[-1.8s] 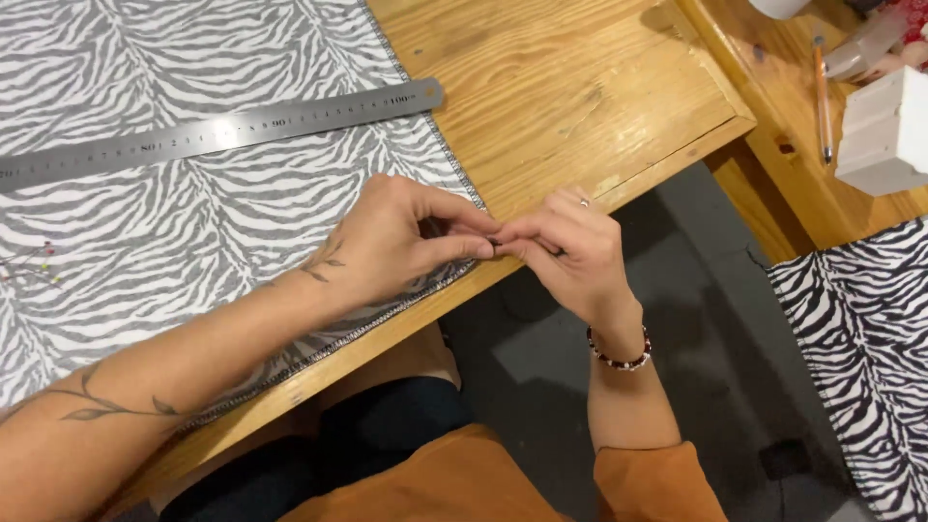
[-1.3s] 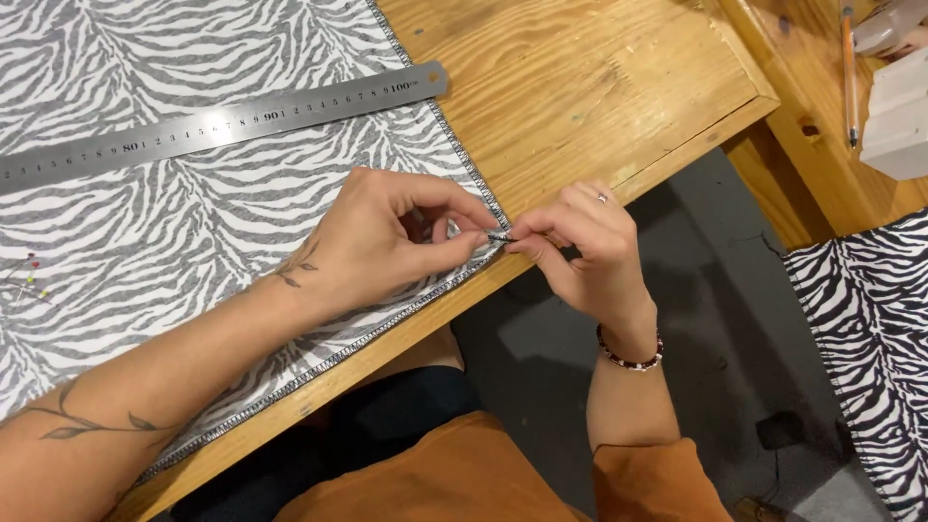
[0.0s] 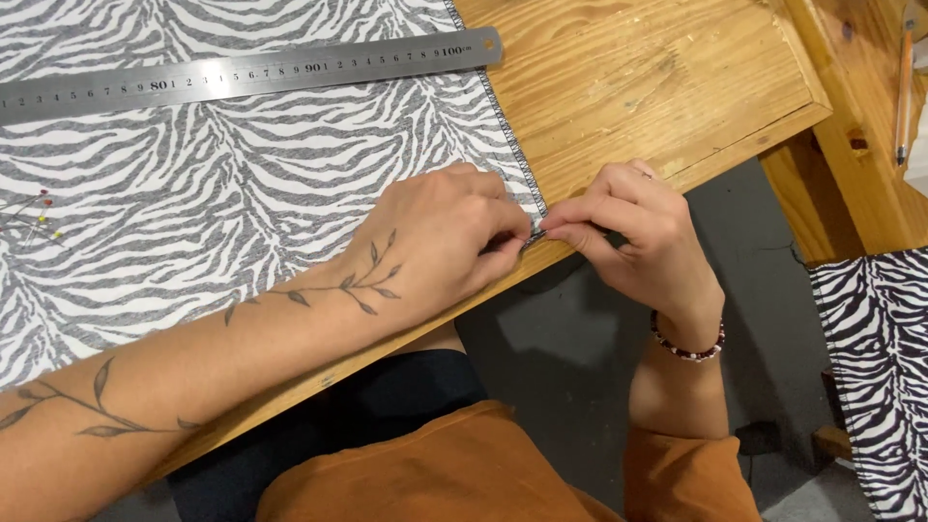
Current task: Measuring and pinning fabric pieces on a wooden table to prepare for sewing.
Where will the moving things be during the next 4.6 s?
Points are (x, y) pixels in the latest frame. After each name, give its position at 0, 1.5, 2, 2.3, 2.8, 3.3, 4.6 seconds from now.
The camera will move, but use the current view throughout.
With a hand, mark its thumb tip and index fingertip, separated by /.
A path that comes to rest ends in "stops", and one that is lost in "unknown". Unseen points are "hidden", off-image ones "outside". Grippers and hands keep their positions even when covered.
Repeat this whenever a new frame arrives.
grey and white zebra-print fabric: (239, 167) (258, 166) (265, 168) (259, 173) (259, 177) (262, 179) (242, 187)
sewing pin: hidden hidden hidden (563, 197) (547, 219) (539, 223) (517, 231)
left hand: (518, 236)/(512, 250) (518, 253)/(505, 218) (496, 239)/(490, 242) (482, 239)/(500, 237) (488, 237)/(507, 237) (506, 246)/(511, 241) (506, 249)/(506, 230)
right hand: (548, 224)/(548, 224) (540, 214)/(555, 222) (594, 165)/(561, 170) (574, 202)/(558, 174) (601, 206)/(551, 208) (580, 199)/(552, 214) (542, 207)/(525, 222)

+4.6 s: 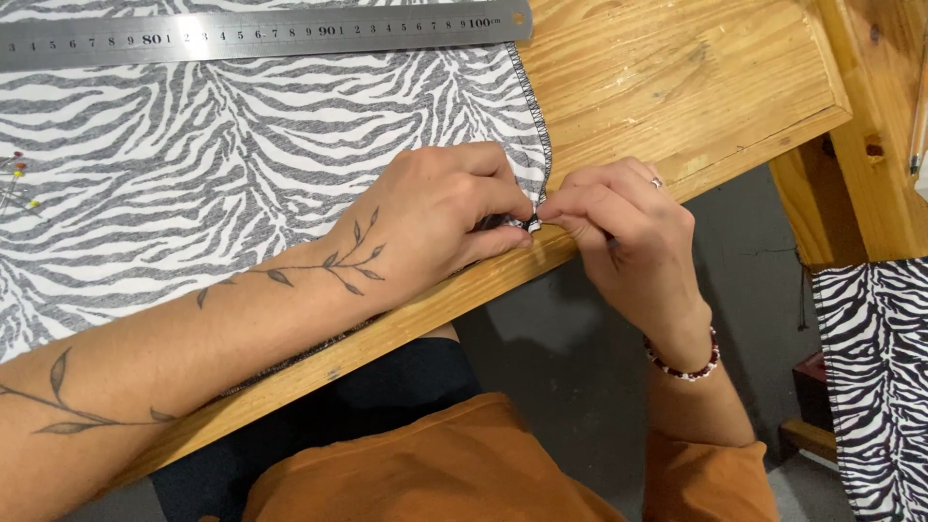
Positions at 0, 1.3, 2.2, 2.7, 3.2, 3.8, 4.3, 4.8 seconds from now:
grey and white zebra-print fabric: (246, 160) (263, 156) (250, 155) (117, 185) outside outside outside (207, 146)
translucent blue plastic ruler: hidden hidden hidden hidden hidden outside hidden (494, 43)
left hand: (527, 240)/(527, 220) (535, 238)/(541, 215) (531, 233)/(557, 212) (546, 253)/(529, 235) (176, 191)/(190, 179) outside (448, 256)/(456, 230) (524, 260)/(505, 250)
right hand: (567, 198)/(548, 213) (575, 224)/(585, 215) (589, 216)/(563, 214) (574, 171)/(546, 174) outside outside outside (544, 169)/(508, 105)

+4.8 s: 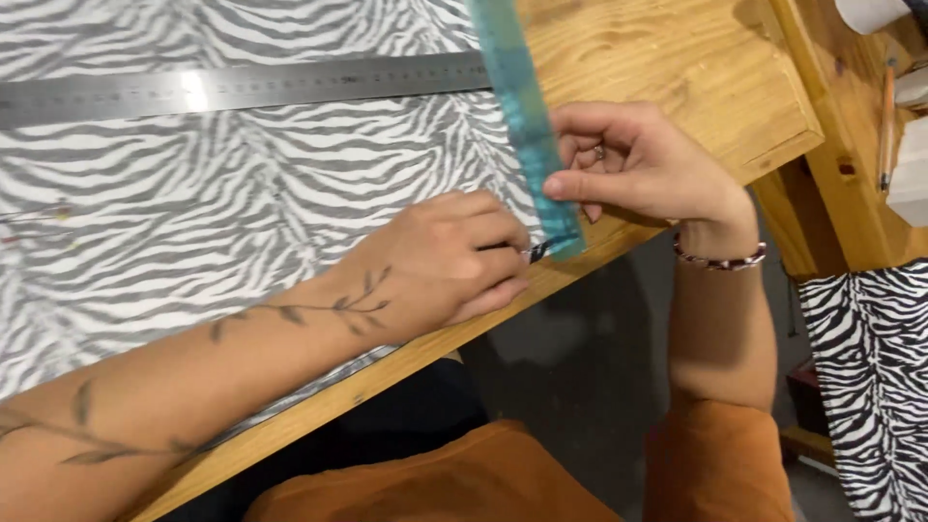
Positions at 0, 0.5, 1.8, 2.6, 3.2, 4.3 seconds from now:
grey and white zebra-print fabric: (239, 181) (314, 172) (308, 175) (261, 219) (256, 238) (237, 239)
translucent blue plastic ruler: (513, 87) (531, 107) (512, 116) (497, 105) stops
left hand: (536, 279)/(516, 270) (543, 288)/(529, 276) (539, 282)/(525, 270) (518, 317)/(537, 272) (453, 333)/(469, 318) (387, 374)/(420, 341)
right hand: (550, 194)/(515, 138) (547, 212)/(526, 148) (544, 213)/(531, 143) (536, 127)/(556, 67) (554, 293)/(523, 290) (498, 342)/(484, 307)

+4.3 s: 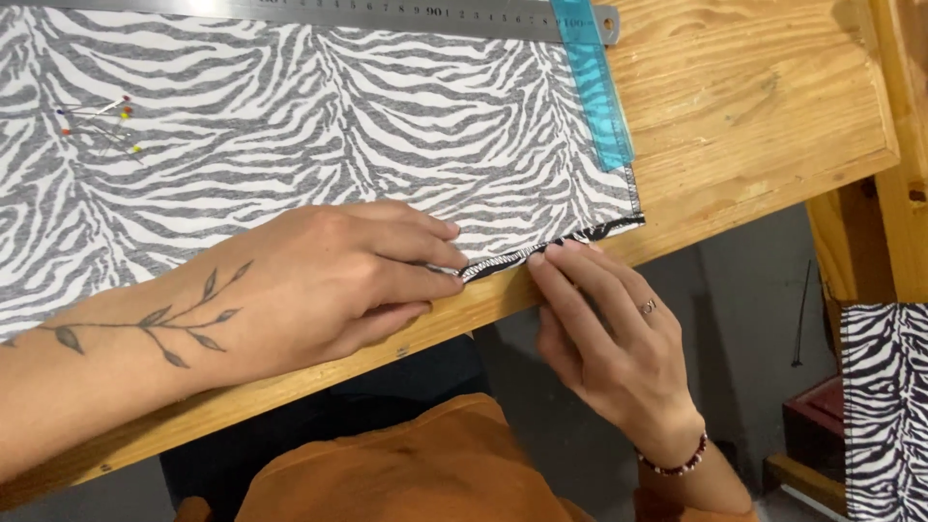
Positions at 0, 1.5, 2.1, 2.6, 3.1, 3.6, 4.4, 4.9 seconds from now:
grey and white zebra-print fabric: (290, 145) (287, 174) (274, 165) (290, 161) (267, 161) (92, 175) (242, 171) (279, 164)
yellow-headed sewing pin: (117, 123) (117, 123) (117, 123) (117, 123) (117, 123) hidden hidden (516, 250)
left hand: (424, 313)/(462, 286) (507, 352)/(496, 290) (488, 340)/(490, 290) (469, 315)/(494, 265) (470, 322)/(495, 270) (468, 328)/(485, 275) (466, 316)/(484, 270) (464, 298)/(484, 275)
right hand: (542, 300)/(534, 261) (520, 304)/(529, 251) (508, 306)/(506, 269) (629, 281)/(628, 247) (578, 258)/(581, 242) (190, 176)/(149, 135) (361, 116)/(349, 98) (538, 258)/(530, 256)

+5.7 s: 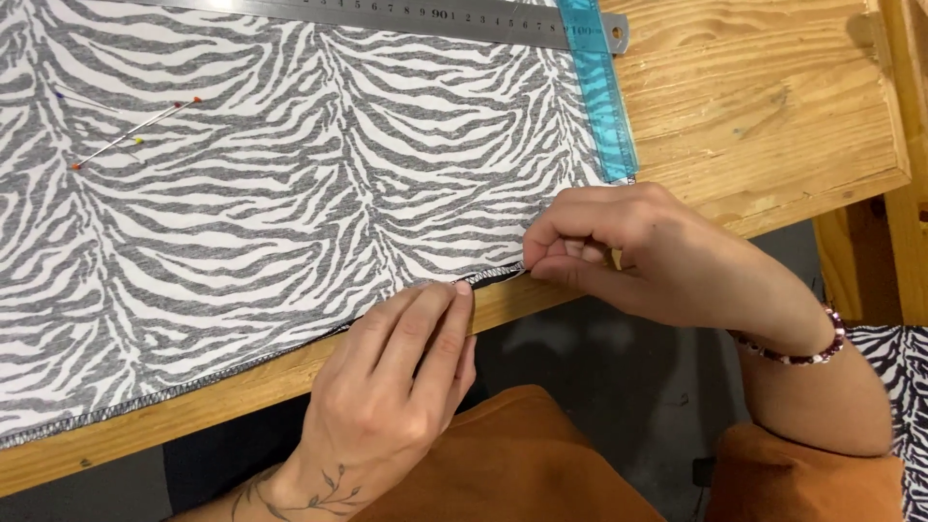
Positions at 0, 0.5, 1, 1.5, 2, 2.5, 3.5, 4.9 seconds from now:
grey and white zebra-print fabric: (290, 174) (260, 184) (239, 190) (270, 187) stops
translucent blue plastic ruler: (593, 65) (593, 65) (593, 65) (605, 53) (480, 122) (469, 124) (465, 127) (462, 127)
yellow-headed sewing pin: (519, 273) (493, 276) stops
left hand: (467, 319)/(464, 290) (466, 323)/(467, 288) (436, 354)/(431, 323) (441, 349)/(439, 308) (474, 338)/(469, 294) (460, 307)/(461, 294) (452, 316)/(460, 296) (441, 316)/(458, 294)
right hand: (539, 273)/(528, 269) (506, 263)/(507, 268) (523, 289)/(538, 264) (594, 118)/(623, 42) (486, 212)/(518, 185) (471, 218)/(502, 186) (469, 220)/(494, 184) (469, 219)/(492, 182)

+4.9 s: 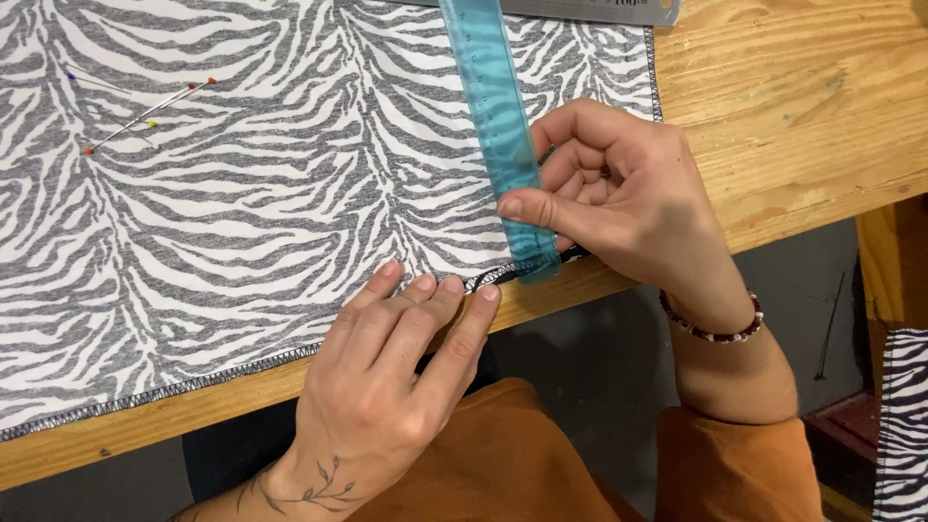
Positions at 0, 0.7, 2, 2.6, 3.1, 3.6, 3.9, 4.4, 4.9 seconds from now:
grey and white zebra-print fabric: (297, 174) (297, 174) (242, 164) (207, 171) (194, 180) (169, 183) (146, 172) (157, 180) (189, 184)
translucent blue plastic ruler: (497, 109) (498, 111) (479, 54) stops
orange-headed sewing pin: (191, 88) (191, 88) (191, 88) (191, 88) (191, 88) (191, 88) (191, 88) (220, 96) (362, 324)
left hand: (470, 310)/(489, 288) (477, 309)/(489, 290) (337, 328)/(369, 328) (290, 335)/(325, 332) (256, 351)/(283, 345) (263, 359)/(286, 345) (372, 387)/(331, 331) (342, 369)/(324, 339) (341, 367)/(330, 335)
right hand: (502, 208)/(526, 168) (500, 208)/(525, 167) (499, 326)/(468, 298) (438, 346)/(418, 304) (418, 356)/(376, 323) (432, 350)/(369, 328) (328, 299)/(294, 264) (231, 92)/(256, 105) (392, 325)/(402, 345)

